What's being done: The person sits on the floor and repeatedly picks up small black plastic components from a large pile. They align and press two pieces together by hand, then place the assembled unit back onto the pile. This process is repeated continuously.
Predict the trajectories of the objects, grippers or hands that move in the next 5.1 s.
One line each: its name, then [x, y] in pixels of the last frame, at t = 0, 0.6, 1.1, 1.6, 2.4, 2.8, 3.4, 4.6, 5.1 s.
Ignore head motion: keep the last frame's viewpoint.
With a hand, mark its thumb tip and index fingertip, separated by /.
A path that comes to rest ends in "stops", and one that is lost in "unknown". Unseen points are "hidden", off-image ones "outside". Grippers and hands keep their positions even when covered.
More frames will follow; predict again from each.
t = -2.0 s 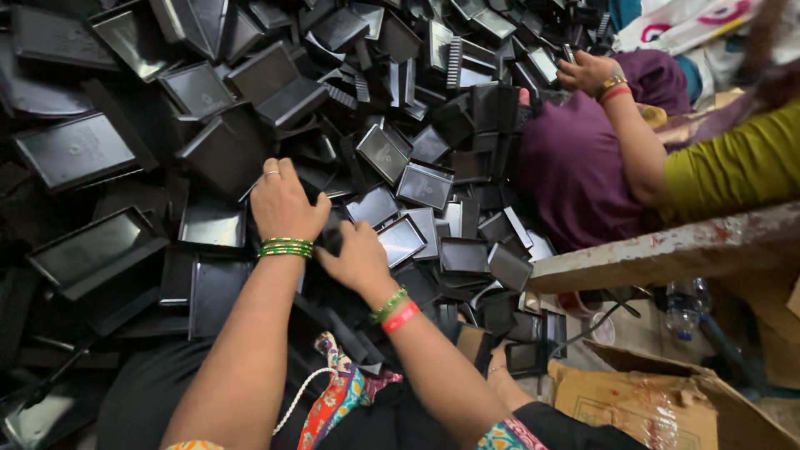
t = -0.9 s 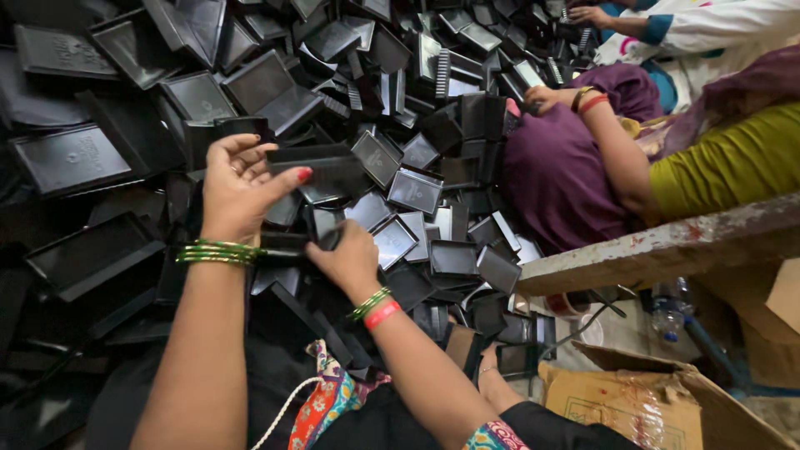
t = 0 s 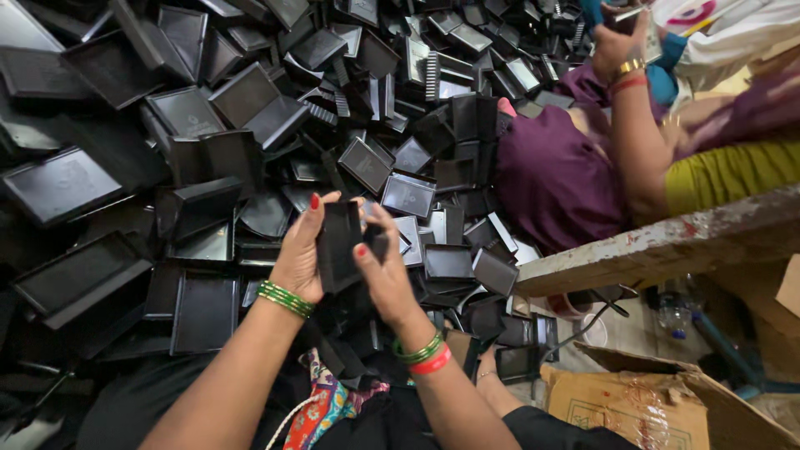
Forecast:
black plastic case half: [372, 244] [363, 248] [403, 266] hidden hidden hidden hidden hidden hidden
black plastic case half: [339, 245] [356, 248] [397, 266] hidden hidden hidden hidden hidden hidden
black ribbed plastic case half: hidden hidden hidden hidden [387, 236] [348, 213] [374, 236] [391, 253] [663, 312]
black plastic case half: hidden hidden hidden hidden hidden [402, 281] [398, 231] [397, 253] [669, 315]
left hand: [315, 204]/[340, 198] [358, 223]/[356, 204] [405, 258]/[397, 251] [381, 247]/[362, 229] [388, 265]/[358, 228] [341, 237]/[354, 223] [358, 213]/[358, 203] [388, 243]/[383, 222] [381, 303]/[356, 248]
right hand: [362, 245]/[378, 206] [370, 230]/[372, 198] [426, 240]/[415, 251] outside/[789, 333] [398, 245]/[399, 238] [403, 292]/[407, 270] [397, 220]/[408, 203] [421, 229]/[405, 203] [706, 293]/[674, 292]

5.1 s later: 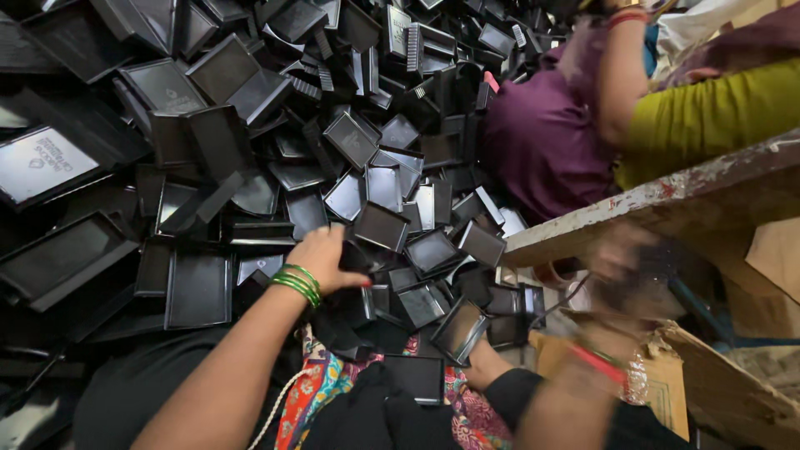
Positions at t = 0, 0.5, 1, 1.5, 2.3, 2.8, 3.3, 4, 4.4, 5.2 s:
black plastic case half: [352, 262] [352, 233] [318, 192] [343, 200] [352, 219] [480, 234] hidden hidden hidden hidden
black plastic case half: hidden hidden [401, 220] [371, 205] [362, 221] [486, 236] hidden hidden hidden hidden
black ribbed plastic case half: hidden hidden hidden hidden hidden hidden [329, 234] [340, 236] [357, 220] [365, 226]
black plastic case half: hidden hidden hidden hidden hidden hidden hidden [382, 225] [367, 216] [372, 224]
left hand: [371, 283]/[343, 230] [365, 230]/[328, 213] [322, 207]/[346, 191] [336, 197]/[340, 194] [340, 199]/[342, 195] [367, 247]/[341, 230] [332, 230]/[319, 231] [333, 189]/[335, 193] [356, 201]/[358, 192] [368, 199]/[352, 185]
right hand: [679, 257]/[649, 258] [414, 215]/[432, 192] [403, 223]/[406, 202] [392, 190]/[382, 163] [377, 204]/[359, 181] [486, 240]/[489, 232] [522, 224]/[516, 204] [378, 224]/[373, 211] [370, 211]/[373, 201] [380, 201]/[368, 186]

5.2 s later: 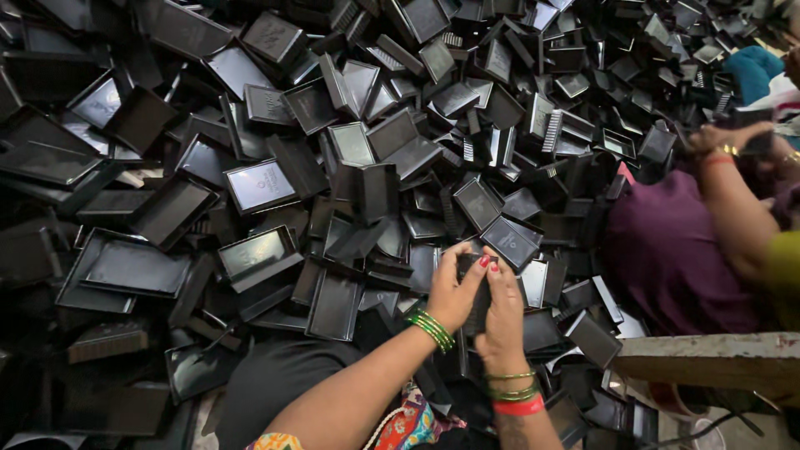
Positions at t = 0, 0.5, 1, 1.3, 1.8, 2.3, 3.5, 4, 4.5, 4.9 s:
black ribbed plastic case half: [472, 288] [473, 291] [470, 297] [475, 298] [470, 299] [484, 312] hidden hidden hidden hidden
black plastic case half: [480, 288] [478, 291] [475, 298] [483, 300] [474, 299] [490, 313] hidden hidden hidden hidden
black plastic case lid: hidden hidden hidden hidden hidden hidden [488, 299] [584, 309] [441, 260] [417, 261]
black plastic lid with logo: hidden hidden hidden hidden hidden hidden [447, 359] [450, 361] [470, 341] [470, 341]
left hand: [482, 263]/[468, 245] [473, 262]/[472, 252] [469, 266]/[466, 244] [473, 263]/[464, 238] [464, 263]/[466, 247] [494, 296]/[485, 294] [432, 366]/[444, 322] [422, 358]/[451, 324] [449, 283]/[439, 229] [408, 225]/[427, 221]
right hand: [494, 268]/[485, 250] [480, 269]/[474, 252] [480, 273]/[485, 251] [493, 273]/[500, 249] [475, 273]/[479, 251] [518, 280]/[508, 283] [491, 319]/[490, 278] [632, 316]/[585, 284] [519, 327]/[509, 307] [550, 314]/[585, 308]

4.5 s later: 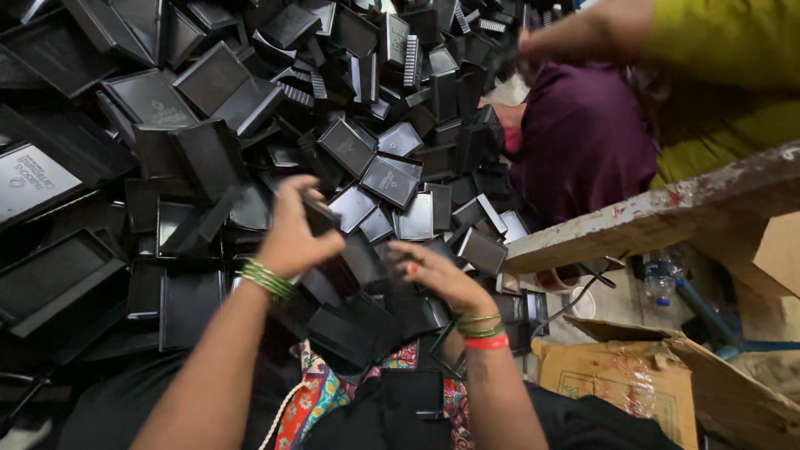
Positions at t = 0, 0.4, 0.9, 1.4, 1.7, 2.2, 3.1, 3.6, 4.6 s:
black plastic case lid: [320, 215] [290, 224] [310, 221] [369, 225] [364, 238] [351, 243] [380, 248] hidden hidden
black ribbed plastic case half: hidden hidden [466, 251] [381, 221] [374, 237] [356, 242] [384, 252] hidden hidden
black ribbed plastic case: hidden hidden hidden hidden hidden hidden hidden [416, 301] [372, 268]
left hand: [335, 237]/[309, 181] [267, 186]/[290, 177] [299, 179]/[307, 189] [375, 225]/[361, 203] [361, 217]/[354, 198] [338, 221]/[355, 210] [351, 228]/[352, 237] [410, 320]/[410, 271] [370, 236]/[375, 221]
right hand: [416, 260]/[406, 243] [449, 237]/[477, 223] [468, 271]/[470, 244] [386, 221]/[384, 204] [380, 227]/[381, 194] [364, 237]/[361, 211] [393, 279]/[401, 265] [600, 285]/[568, 270] [385, 262]/[390, 226]

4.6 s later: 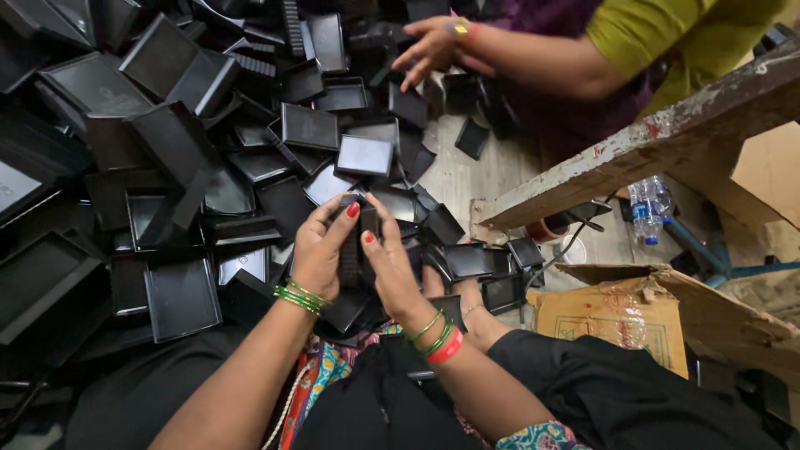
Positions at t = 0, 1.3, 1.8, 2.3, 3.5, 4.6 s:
black ribbed plastic case: [358, 244] [389, 243] hidden hidden hidden hidden
black ribbed plastic case half: hidden hidden [403, 274] [400, 259] [368, 230] [379, 218]
black plastic case half: hidden hidden hidden [431, 181] [379, 224] [387, 217]
left hand: [351, 213]/[355, 197] [394, 247]/[385, 246] [408, 310]/[402, 257] [402, 271]/[383, 260] [348, 197]/[371, 192] [385, 217]/[376, 207]
right hand: [369, 236]/[370, 200] [414, 211]/[412, 233] outside [419, 202]/[433, 154] [363, 236]/[371, 191] [404, 198]/[393, 191]

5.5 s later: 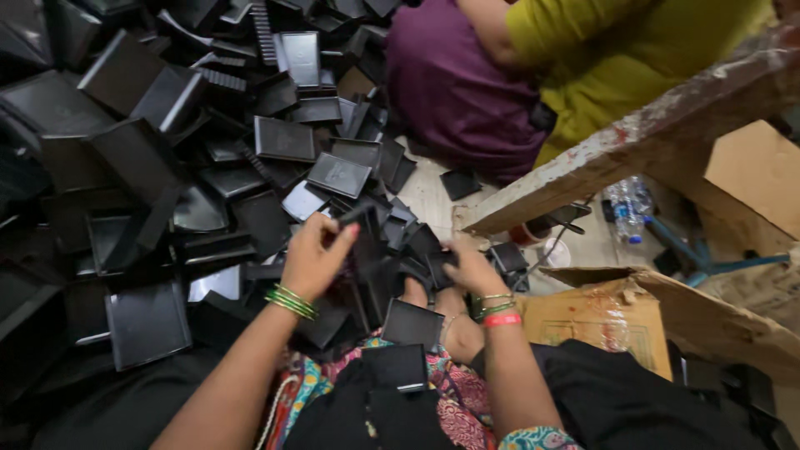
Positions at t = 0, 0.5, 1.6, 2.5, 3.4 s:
black ribbed plastic case half: [358, 231] [347, 250] [347, 237] [518, 254] hidden
black plastic case half: [440, 267] [386, 233] [353, 236] [523, 256] hidden
left hand: [351, 232]/[334, 236] [347, 215]/[345, 202] [340, 225]/[330, 199] [388, 297]/[379, 260] [312, 255]/[297, 209]
right hand: [445, 258]/[442, 239] [405, 232]/[421, 223] [367, 221]/[354, 192] [537, 216]/[523, 215] [370, 239]/[395, 201]

